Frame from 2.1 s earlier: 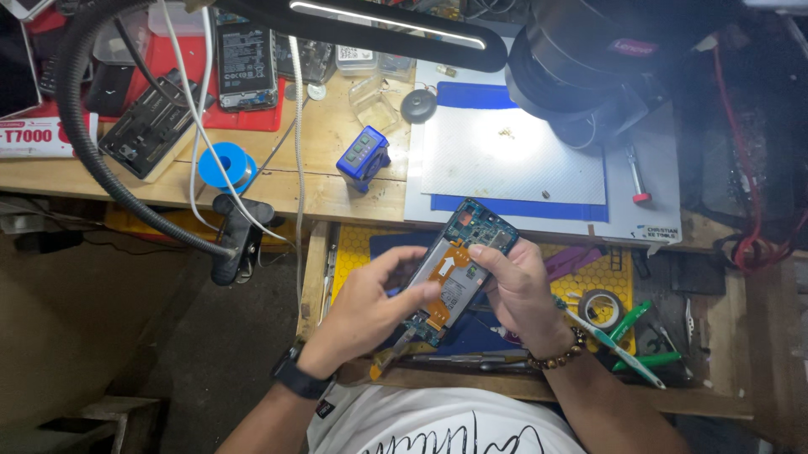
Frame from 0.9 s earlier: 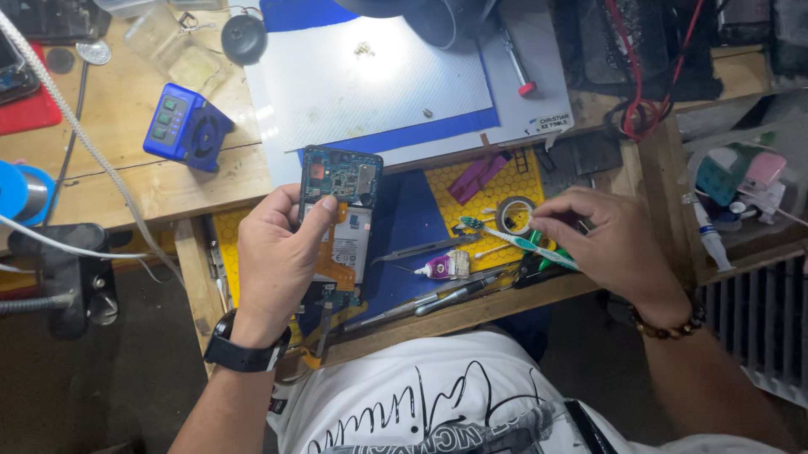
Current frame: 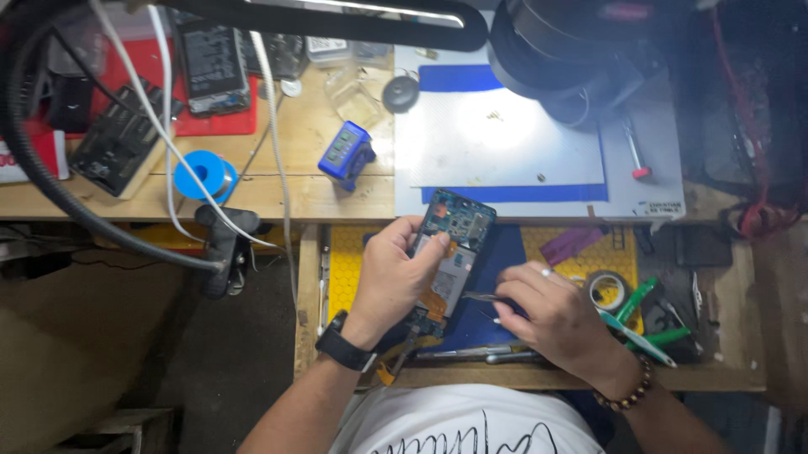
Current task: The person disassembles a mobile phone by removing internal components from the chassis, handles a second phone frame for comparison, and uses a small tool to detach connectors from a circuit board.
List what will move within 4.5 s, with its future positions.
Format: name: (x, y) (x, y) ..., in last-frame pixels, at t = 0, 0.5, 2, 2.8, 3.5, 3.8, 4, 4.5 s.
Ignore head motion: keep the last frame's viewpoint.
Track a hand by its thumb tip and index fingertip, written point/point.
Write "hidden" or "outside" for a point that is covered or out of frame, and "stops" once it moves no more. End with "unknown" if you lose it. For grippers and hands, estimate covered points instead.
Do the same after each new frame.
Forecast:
metal tweezers: (502, 300) (476, 247) (461, 238) (460, 240) (461, 239) (464, 239) (464, 238) (470, 234)
right hand: (499, 309)/(504, 295) (488, 267)/(492, 251) (477, 257)/(468, 239) (476, 259)/(467, 241) (477, 262)/(467, 241) (479, 260)/(472, 240) (482, 257)/(474, 239) (491, 257)/(486, 233)

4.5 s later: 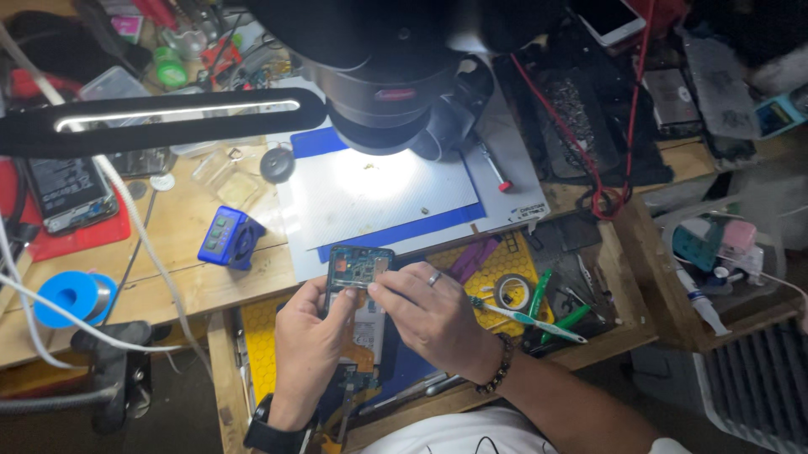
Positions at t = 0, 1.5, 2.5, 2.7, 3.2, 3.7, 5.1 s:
opened phone with orange flex cable: (357, 322) (356, 317) (352, 323) (353, 323) (352, 322) (355, 316) (343, 311)
metal tweezers: (365, 286) (363, 288) (370, 285) (371, 284) (372, 283) (447, 308) (451, 306)
bubble wrap pouch: (720, 88) (720, 88) hidden hidden hidden hidden (761, 67)
left hand: (353, 290)/(355, 284) (351, 289)/(352, 280) (345, 294)/(348, 292) (345, 294)/(348, 291) (345, 294)/(348, 292) (349, 290)/(353, 283) (334, 291)/(328, 281)
right hand: (390, 303)/(374, 284) (389, 304)/(377, 287) (377, 307)/(362, 295) (377, 308)/(361, 296) (375, 308)/(361, 295) (444, 320)/(446, 310) (741, 110)/(778, 109)

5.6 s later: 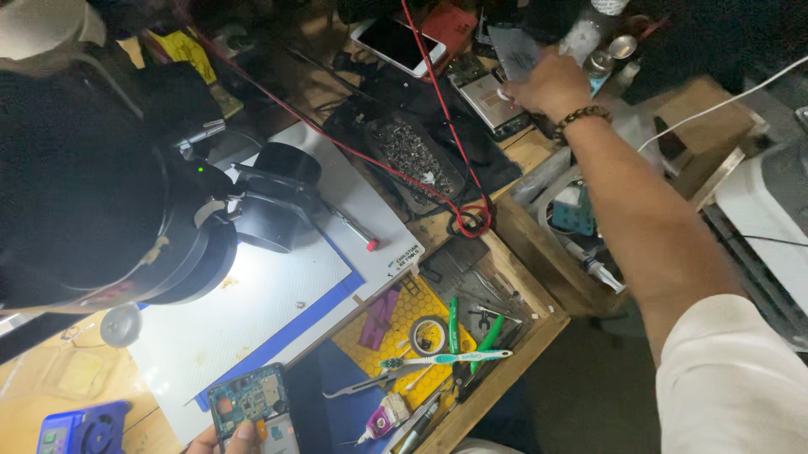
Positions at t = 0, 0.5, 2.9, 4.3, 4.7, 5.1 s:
opened phone with orange flex cable: (260, 431) (269, 430) hidden (264, 448) outside (257, 445)
bubble wrap pouch: (519, 53) (512, 58) (390, 86) stops
right hand: (507, 92)/(549, 71) (511, 99)/(544, 76) (545, 135)/(577, 108) (525, 146)/(548, 116) unknown

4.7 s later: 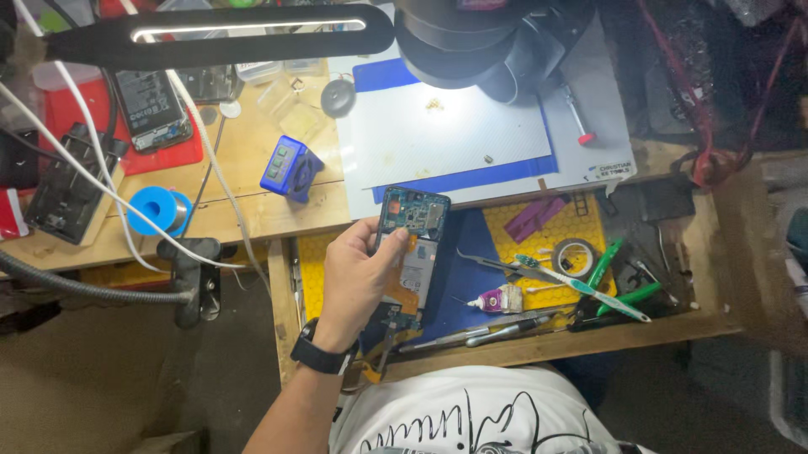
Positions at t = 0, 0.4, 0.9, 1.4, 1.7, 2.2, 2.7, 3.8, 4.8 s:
opened phone with black flex cable: hidden hidden outside outside outside (645, 265) (535, 269) (501, 253) (500, 254)

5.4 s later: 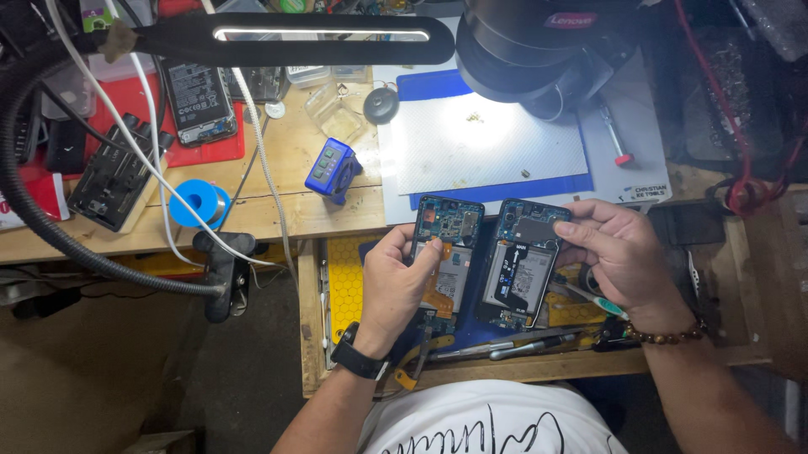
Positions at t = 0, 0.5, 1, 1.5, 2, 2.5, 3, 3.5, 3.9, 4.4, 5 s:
opened phone with black flex cable: (523, 264) (521, 264) (522, 265) (524, 267) (524, 269) (523, 268) (524, 267) (523, 265) (524, 268) (523, 270) (563, 269)
left hand: (438, 241)/(438, 238) (436, 247)/(438, 236) (436, 247)/(440, 235) (437, 246)/(442, 234) (436, 243)/(439, 233) (436, 245)/(440, 237) (434, 246)/(440, 235) (407, 235)/(437, 233) (404, 237)/(435, 232) (403, 236)/(434, 235) (397, 234)/(425, 232)
right hand: (567, 223)/(551, 216) (566, 223)/(553, 216) (567, 225)/(552, 218) (569, 225)/(553, 220) (568, 227)/(553, 219) (568, 227)/(555, 219) (570, 227)/(557, 218) (567, 227)/(554, 217) (565, 227)/(554, 218) (566, 228)/(555, 219) (618, 232)/(608, 219)

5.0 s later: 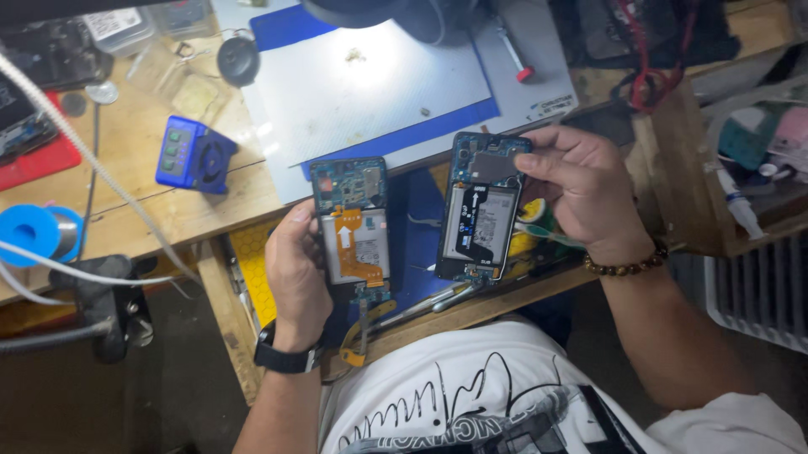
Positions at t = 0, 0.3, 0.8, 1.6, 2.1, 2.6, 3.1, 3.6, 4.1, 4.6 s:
opened phone with black flex cable: (484, 208) (560, 195) (628, 191) outside outside outside outside outside outside hidden
left hand: (297, 210)/(331, 200) (299, 210)/(333, 199) (300, 209)/(334, 198) (303, 207)/(333, 193) (313, 207)/(348, 193) (315, 208)/(349, 195) (310, 207)/(347, 194) (318, 207)/(348, 199) (340, 221)/(348, 201) (332, 218)/(335, 198)
right hand: (530, 157)/(518, 145) (628, 150)/(617, 136) (710, 147)/(696, 135) outside outside outside outside outside (800, 55)/outside (452, 207)/(451, 187)

